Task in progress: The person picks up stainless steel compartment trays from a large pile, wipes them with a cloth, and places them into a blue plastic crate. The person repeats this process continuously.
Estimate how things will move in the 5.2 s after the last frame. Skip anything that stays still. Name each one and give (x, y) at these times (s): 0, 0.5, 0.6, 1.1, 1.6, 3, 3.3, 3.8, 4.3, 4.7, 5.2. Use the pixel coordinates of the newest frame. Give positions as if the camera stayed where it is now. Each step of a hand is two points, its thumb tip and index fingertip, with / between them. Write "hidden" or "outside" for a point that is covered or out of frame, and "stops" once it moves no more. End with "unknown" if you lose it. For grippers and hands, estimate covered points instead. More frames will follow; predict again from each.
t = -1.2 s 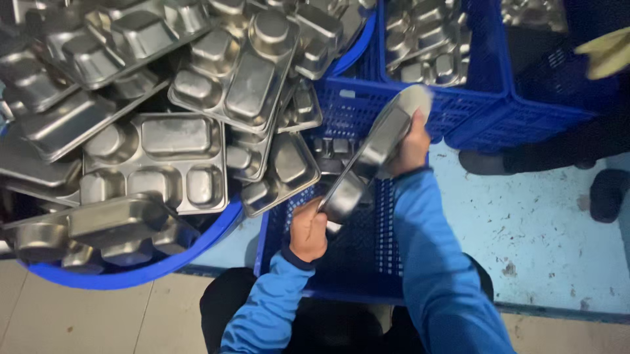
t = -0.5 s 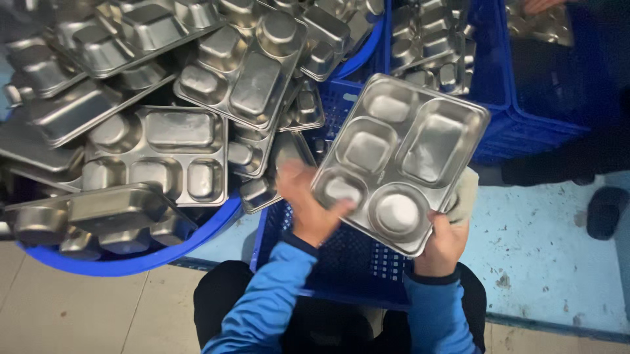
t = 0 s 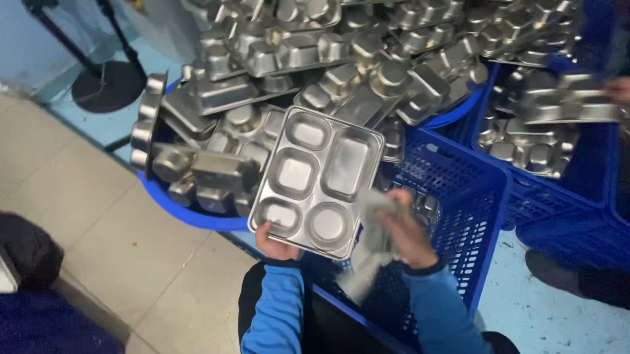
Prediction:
stainless steel compartment tray: (317, 182) (293, 182) (289, 186) (304, 183) (310, 178) (320, 183) (316, 174) (317, 182) (322, 182) (336, 188) (334, 181)
pale grey wiping cloth: (369, 241) (323, 163) (317, 168) (334, 170) (341, 166) (308, 173) (274, 198) (291, 223) (322, 233) (347, 181) (371, 209)
left hand: (268, 221)/(271, 201) (257, 229)/(258, 208) (252, 227)/(253, 207) (267, 222)/(269, 203) (270, 221)/(272, 202) (284, 213)/(281, 188) (265, 207)/(285, 189) (263, 209)/(279, 190) (270, 211)/(285, 190) (281, 214)/(293, 191) (277, 210)/(288, 187)
right hand: (380, 208)/(389, 193) (295, 193)/(312, 183) (301, 193)/(307, 181) (342, 172)/(350, 149) (336, 179)/(336, 172) (292, 188)/(299, 173) (277, 244)/(277, 201) (288, 258)/(293, 222) (311, 252)/(321, 234) (338, 207)/(341, 195) (384, 215)/(376, 195)

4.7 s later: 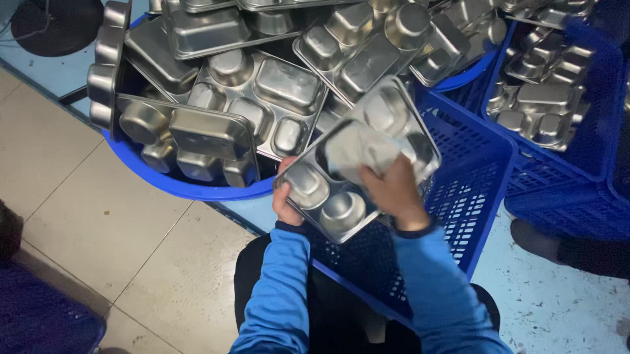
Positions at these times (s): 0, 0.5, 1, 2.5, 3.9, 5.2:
stainless steel compartment tray: (356, 159) (353, 151) (345, 145) (123, 143) outside outside
pale grey wiping cloth: (361, 150) (384, 181) (350, 194) (61, 151) (212, 8) (559, 133)
left hand: (286, 184)/(297, 158) (281, 181)/(292, 154) (291, 183)/(291, 155) outside (105, 15)/outside (459, 140)/(457, 128)
right hand: (350, 179)/(352, 166) (399, 189)/(391, 167) (325, 241)/(336, 194) (12, 91)/(48, 112) outside/(230, 5) outside

